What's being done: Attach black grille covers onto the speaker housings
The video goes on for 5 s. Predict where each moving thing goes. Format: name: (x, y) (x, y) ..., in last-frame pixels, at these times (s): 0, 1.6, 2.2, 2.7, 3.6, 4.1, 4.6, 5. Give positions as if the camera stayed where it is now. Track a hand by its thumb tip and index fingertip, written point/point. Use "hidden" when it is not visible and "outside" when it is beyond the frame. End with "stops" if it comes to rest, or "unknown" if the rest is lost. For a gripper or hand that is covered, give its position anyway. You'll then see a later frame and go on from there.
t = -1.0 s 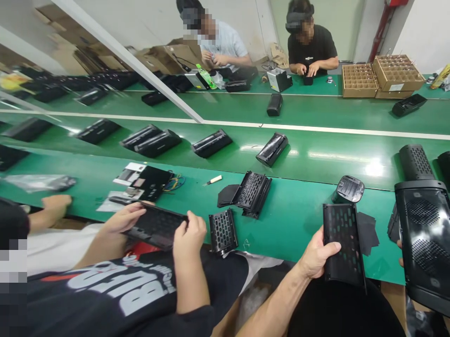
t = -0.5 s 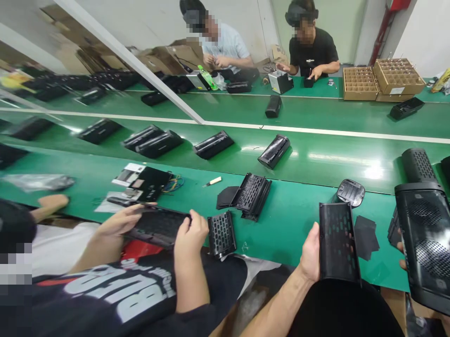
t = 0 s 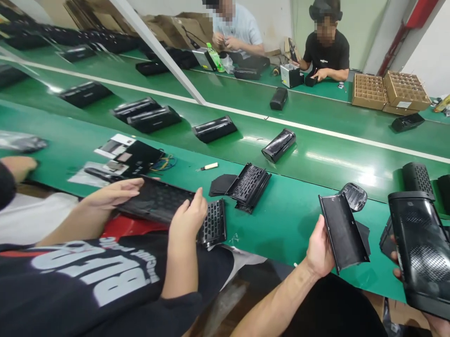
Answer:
black speaker housing: (420, 251) (369, 243) (419, 264) (412, 257) (388, 261) (383, 210) (380, 181) (379, 167)
black perforated grille cover: (343, 231) (386, 241) (415, 287) (414, 280) (390, 255) (385, 206) (382, 177) (380, 164)
black perforated grille cover: (158, 201) (158, 201) (158, 201) (158, 201) (158, 201) (158, 201) (279, 204) (295, 206)
left hand: (324, 212)/(348, 217) (355, 230)/(360, 191) (351, 225)/(350, 188) (358, 246)/(345, 202) (356, 245)/(346, 227) (289, 202)/(289, 203) (270, 195)/(272, 197) (283, 202)/(285, 205)
right hand: (431, 274)/(418, 236) (397, 254)/(409, 206) (426, 288)/outside (418, 273)/(424, 241) (406, 272)/(394, 268) unknown

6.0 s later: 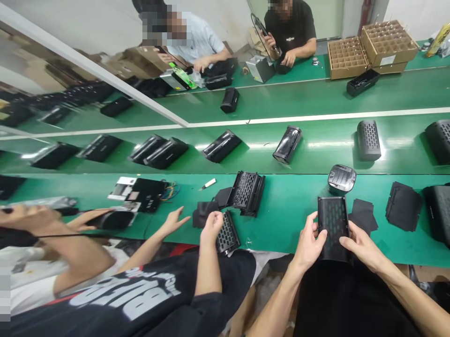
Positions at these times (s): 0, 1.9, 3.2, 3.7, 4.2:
black speaker housing: (341, 179) (389, 209) (305, 215) (324, 194) (311, 204)
black perforated grille cover: (333, 228) (316, 216) (343, 195) (356, 177) (353, 174)
left hand: (329, 230)/(321, 212) (292, 202)/(325, 200) (216, 211)/(204, 224) (320, 179)/(358, 167) (232, 175)/(257, 157)
right hand: (337, 238)/(331, 226) (412, 228)/(391, 197) (343, 201)/(362, 167) (351, 215)/(372, 170) (359, 214)/(393, 184)

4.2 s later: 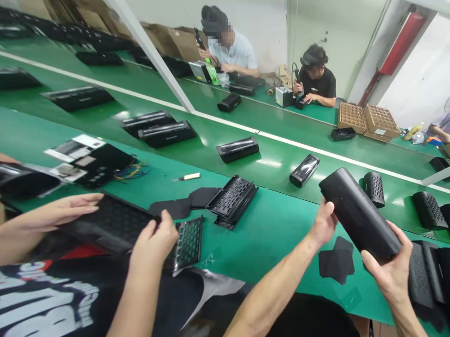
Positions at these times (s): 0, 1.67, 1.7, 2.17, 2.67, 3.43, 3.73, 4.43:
black speaker housing: (360, 215) (362, 260) (361, 258) (354, 264) (350, 273) (348, 271) (349, 270) (352, 263)
black perforated grille cover: (367, 206) (376, 242) (375, 240) (363, 256) (353, 269) (351, 267) (352, 266) (355, 260)
left hand: (285, 179)/(286, 169) (343, 246)/(333, 217) (345, 244)/(334, 217) (340, 248)/(333, 229) (345, 245)/(338, 238) (337, 245)/(330, 228) (340, 251)/(333, 228) (340, 244)/(330, 219)
right hand: (359, 244)/(389, 224) (397, 297)/(396, 250) (397, 295)/(396, 251) (378, 281)/(377, 266) (366, 274)/(357, 283) (367, 275)/(356, 286) (368, 275)/(358, 295) (370, 277)/(360, 286)

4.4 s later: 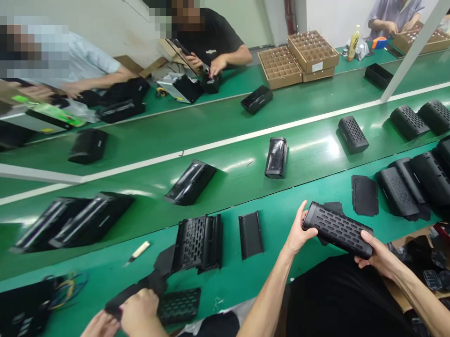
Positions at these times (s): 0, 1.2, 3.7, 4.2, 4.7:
black speaker housing: (338, 231) (353, 256) hidden hidden hidden
black perforated grille cover: (340, 227) (356, 254) hidden hidden hidden
black speaker housing: (276, 157) (276, 157) (269, 154) (275, 152) (208, 287)
left hand: (314, 231)/(305, 201) (330, 227)/(334, 223) (268, 250)/(272, 250) (269, 243)/(273, 244) (235, 274)/(270, 248)
right hand: (358, 232)/(355, 240) (391, 271)/(377, 262) (283, 173)/(304, 159) (291, 161)/(298, 159) (283, 267)/(278, 253)

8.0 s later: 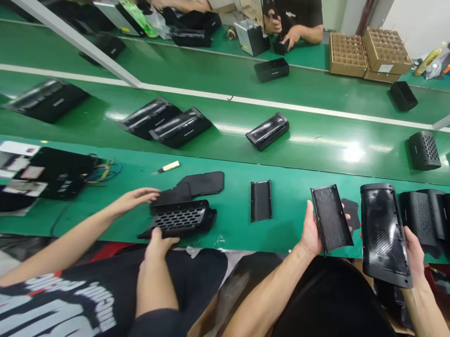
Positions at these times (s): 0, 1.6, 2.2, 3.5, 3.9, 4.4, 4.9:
black speaker housing: (385, 234) (358, 201) (358, 181) (372, 242) (375, 260) (363, 248) (351, 232)
black perforated grille cover: (331, 218) (370, 193) (370, 167) (373, 240) (372, 278) (359, 247) (351, 227)
left hand: (309, 199)/(343, 208) (334, 181)/(365, 180) (326, 165)/(363, 165) (349, 249)/(347, 213) (333, 269)/(326, 223) (326, 236)/(321, 220) unknown
right hand: (399, 228)/(380, 229) (359, 205)/(374, 167) (358, 216)/(396, 197) (382, 240)/(363, 215) (378, 258)/(368, 231) (371, 242)/(363, 234) (366, 230)/(357, 228)

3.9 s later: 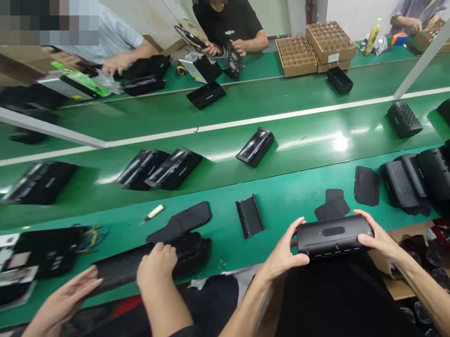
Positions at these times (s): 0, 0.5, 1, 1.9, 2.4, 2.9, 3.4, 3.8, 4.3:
black speaker housing: (335, 238) (332, 230) (326, 218) (313, 175) (320, 156) (326, 139) (332, 124) stops
black perforated grille cover: (336, 255) (329, 228) (325, 212) (314, 166) (321, 149) (327, 134) (332, 121) stops
black perforated grille cover: (250, 216) (250, 216) (250, 216) (250, 216) (250, 216) (254, 218) (287, 203) (308, 201) (311, 203)
left hand: (313, 257)/(307, 217) (308, 229)/(306, 216) unknown
right hand: (357, 234)/(350, 211) (353, 220)/(349, 215) (347, 211)/(343, 211) (337, 191)/(337, 181) unknown

